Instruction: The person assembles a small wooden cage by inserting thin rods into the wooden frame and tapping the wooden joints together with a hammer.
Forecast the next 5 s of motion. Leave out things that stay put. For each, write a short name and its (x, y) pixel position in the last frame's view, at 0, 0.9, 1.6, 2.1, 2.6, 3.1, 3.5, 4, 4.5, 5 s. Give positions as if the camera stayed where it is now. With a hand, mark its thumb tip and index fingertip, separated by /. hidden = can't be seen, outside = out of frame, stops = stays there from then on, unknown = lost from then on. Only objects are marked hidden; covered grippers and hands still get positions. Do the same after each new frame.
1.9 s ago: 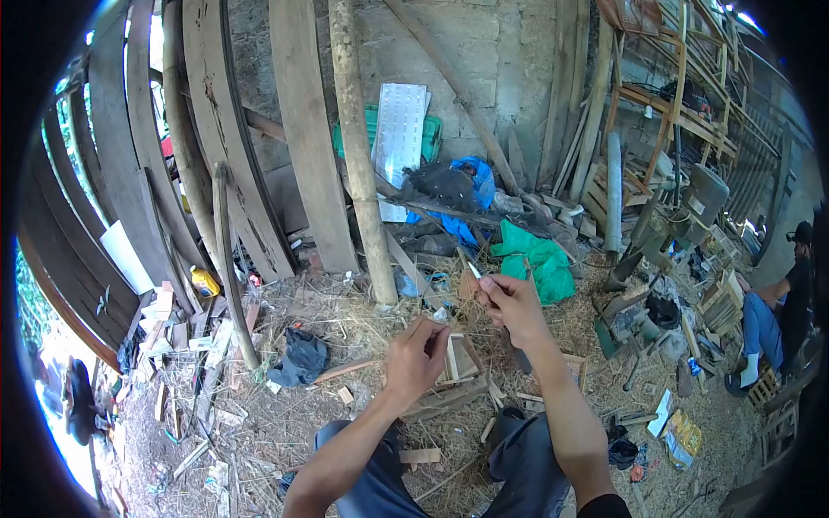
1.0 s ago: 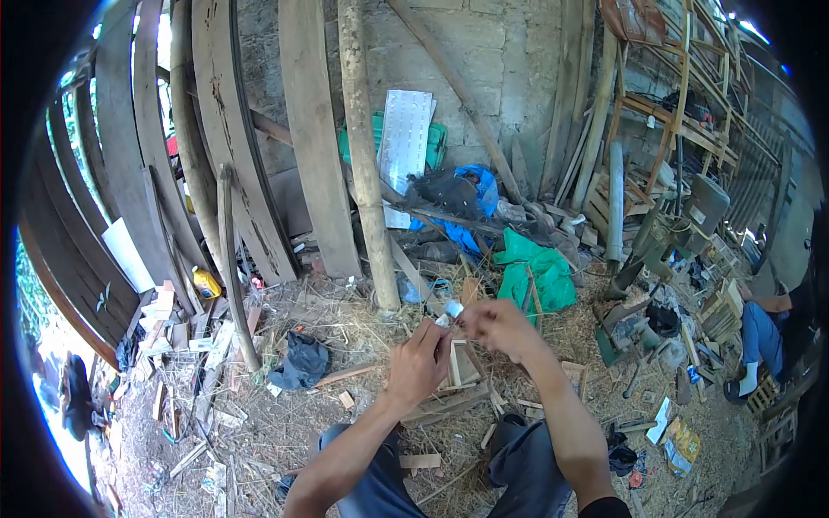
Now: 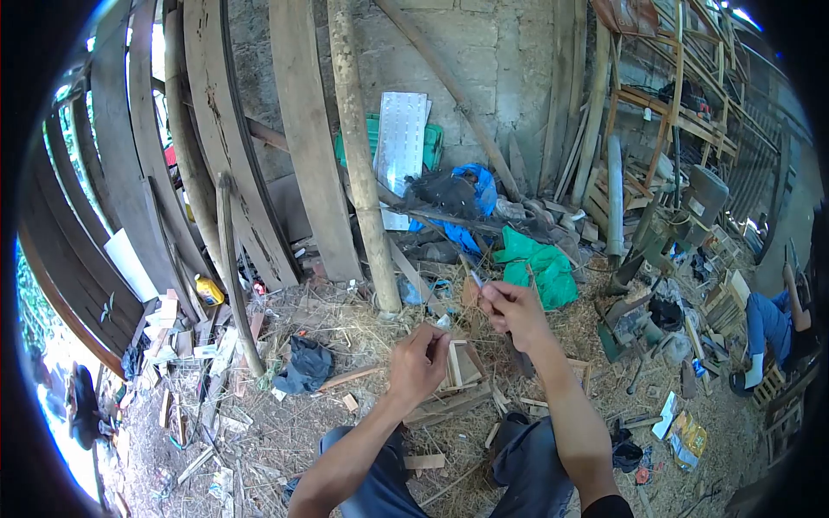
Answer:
small knife with dark handle: (496, 311) (495, 311) (479, 327) (517, 315) (491, 321) (482, 313) (489, 317) (473, 334) (469, 330) (496, 324)
thin wooden rod: (469, 321) (464, 295) (433, 319) (457, 296) (455, 313) (454, 317) (462, 320) (463, 323) stops
left hand: (447, 337)/(440, 339) (438, 324)/(437, 324) (408, 305)/(410, 305) (417, 319)/(420, 320) (439, 318)/(439, 320) (440, 323)/(438, 326) (443, 330)/(440, 331) (442, 328)/(437, 328) (443, 333)/(436, 334) (450, 337)/(444, 342)
right hand: (485, 292)/(474, 292) (478, 287)/(469, 289) (448, 322)/(449, 318) (509, 274)/(503, 279) (473, 292)/(464, 289) (473, 293)/(462, 298) (471, 300)/(463, 306) (454, 316)/(444, 312) (449, 319)/(439, 320) (474, 299)/(467, 305)

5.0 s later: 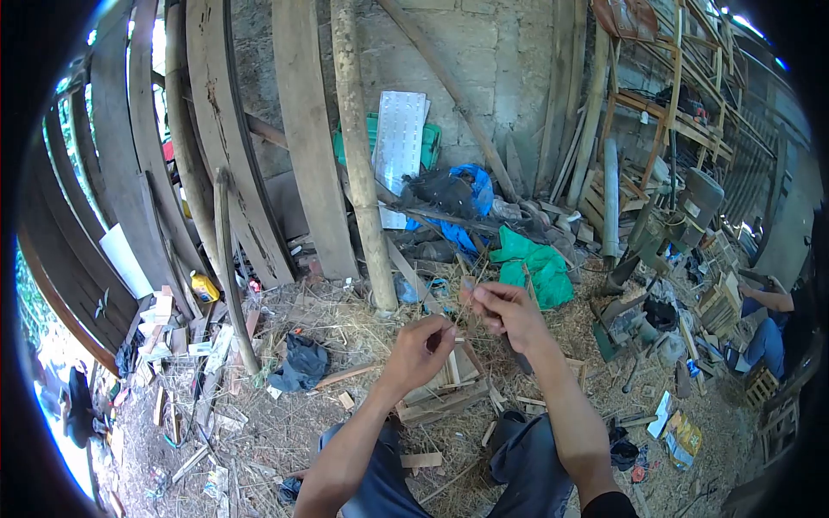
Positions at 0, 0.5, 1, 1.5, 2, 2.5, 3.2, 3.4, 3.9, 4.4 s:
small knife with dark handle: (497, 319) (487, 330) (505, 307) (489, 329) (542, 301) (505, 309) (494, 312) (495, 307) (501, 314) (498, 321)
thin wooden rod: (468, 324) (465, 337) (474, 320) (464, 313) (486, 308) (473, 317) (469, 319) (469, 318) (474, 321) (467, 328)
left hand: (453, 332)/(447, 336) (454, 339)/(447, 342) (460, 340)/(453, 345) (456, 336)/(452, 339) (462, 352)/(457, 358) (459, 345)/(453, 347) (455, 336)/(448, 340) (451, 339)/(445, 342) (455, 341)/(452, 343) (448, 334)/(443, 337)
right hand: (476, 294)/(469, 300) (469, 309)/(458, 313) (494, 285)/(488, 290) (469, 304)/(455, 305) (534, 263)/(521, 265) (487, 294)/(476, 298) (475, 296)/(468, 300) (482, 290)/(475, 297) (483, 296)/(478, 303) (480, 300)/(468, 300)

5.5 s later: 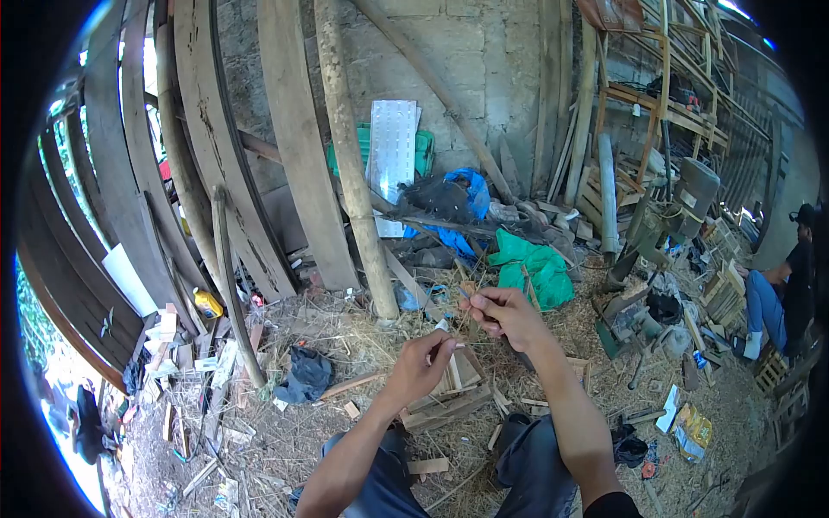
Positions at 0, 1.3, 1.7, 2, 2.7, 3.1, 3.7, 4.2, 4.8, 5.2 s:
small knife with dark handle: (495, 321) (499, 306) (531, 296) (494, 313) (492, 313) (487, 329) (525, 303) (482, 316) (501, 310) (499, 305)
thin wooden rod: (466, 330) (468, 317) (488, 322) (452, 328) (465, 328) (458, 333) (456, 344) (453, 320) (529, 290) (529, 288)
small wooden cage frame with bars: (457, 372) (457, 372) (457, 372) (457, 372) (457, 372) (457, 372) (457, 372) (457, 372) (457, 372) (472, 360)
left hand: (452, 344)/(449, 349) (452, 346)/(446, 351) (458, 354)/(450, 358) (429, 332)/(427, 341) (445, 345)/(442, 347) unknown
right hand: (475, 300)/(466, 307) (484, 287)/(475, 294) (524, 264)/(517, 268) (485, 286)/(472, 282) (475, 296)/(465, 301) (469, 303)/(460, 309) (508, 281)/(503, 287) (474, 318)/(468, 308) (495, 315)/(500, 306) (492, 310)/(497, 299)

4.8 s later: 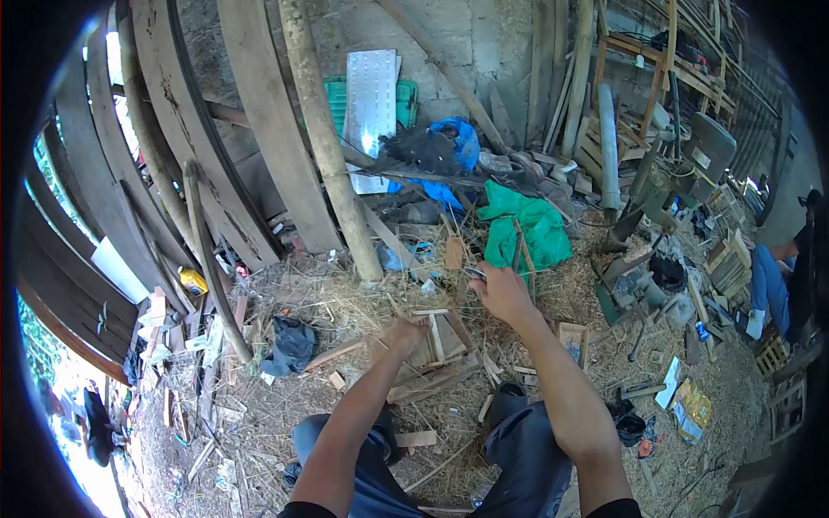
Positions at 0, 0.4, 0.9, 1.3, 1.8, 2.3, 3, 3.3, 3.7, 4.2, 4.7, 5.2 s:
small knife with dark handle: (482, 277) (479, 272) (470, 286) (459, 305) (435, 342) (437, 345) hidden hidden hidden hidden hidden (447, 302)
thin wooden rod: (516, 254) (515, 252) (497, 216) (499, 240) (485, 255) (487, 256) (486, 256) (489, 251) (479, 235) (477, 255) (470, 234) (359, 199)
small wooden cage frame with bars: (437, 335) (443, 339) (370, 336) (148, 357) (212, 344) (193, 348) (202, 348) (211, 350) (231, 357) (228, 360) (244, 373) (235, 360)
left hand: (426, 320)/(412, 329) (438, 324)/(437, 323) (426, 303)/(422, 284) (395, 323)/(395, 299) (406, 340)/(414, 320) (404, 336)/(406, 313) (405, 334)/(409, 317) (412, 336)/(411, 318) (419, 333)/(415, 314) (409, 323)/(402, 304) (414, 323)/(409, 305) (374, 287)/(385, 291)
right hand: (475, 283)/(481, 271) (470, 278)/(477, 264) (455, 258)/(454, 259) (439, 277)/(440, 271) (432, 285)/(431, 280) (433, 293)/(430, 289) (422, 297)/(422, 289) (424, 300)/(426, 293) (426, 299)/(431, 295) (419, 302)/(421, 295) (423, 299)/(430, 295) (409, 296)/(415, 291)

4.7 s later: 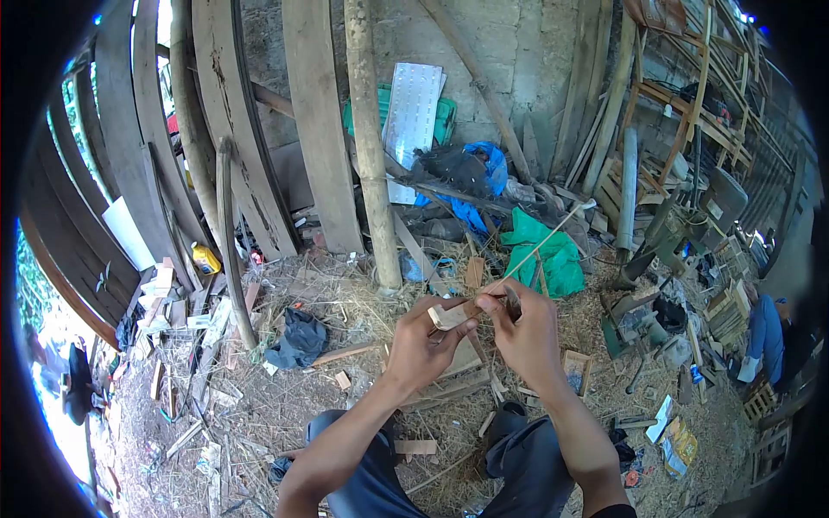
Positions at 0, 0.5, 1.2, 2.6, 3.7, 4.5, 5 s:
small knife with dark handle: hidden (504, 307) (488, 301) (480, 359) hidden hidden (481, 354)
thin wooden rod: (535, 250) (434, 203) (453, 213) (466, 235) (528, 251) (530, 241) (506, 243)
small wooden cage frame with bars: (457, 324) (441, 312) (445, 318) (446, 296) (482, 261) (483, 252) (474, 252)
left hand: (470, 324)/(468, 307) (439, 286)/(444, 292) (446, 293)/(454, 292) (407, 264)/(429, 274) (434, 286)/(445, 266) (434, 285)/(442, 268) (448, 304)/(446, 277)
right hand: (486, 302)/(492, 299) (472, 298)/(476, 295) (457, 294)/(455, 290) (451, 301)/(456, 303) (472, 290)/(474, 283) (468, 288)/(471, 281) (474, 287)/(468, 288)

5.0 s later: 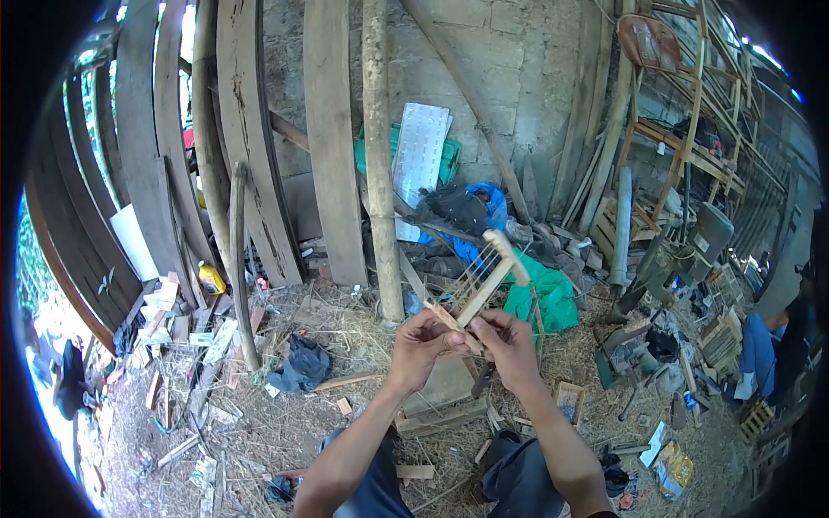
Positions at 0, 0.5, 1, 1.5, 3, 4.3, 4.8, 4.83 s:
thin wooden rod: (508, 282) (520, 288) (525, 281) (535, 285) (526, 276) (528, 282) (514, 272) (514, 272)

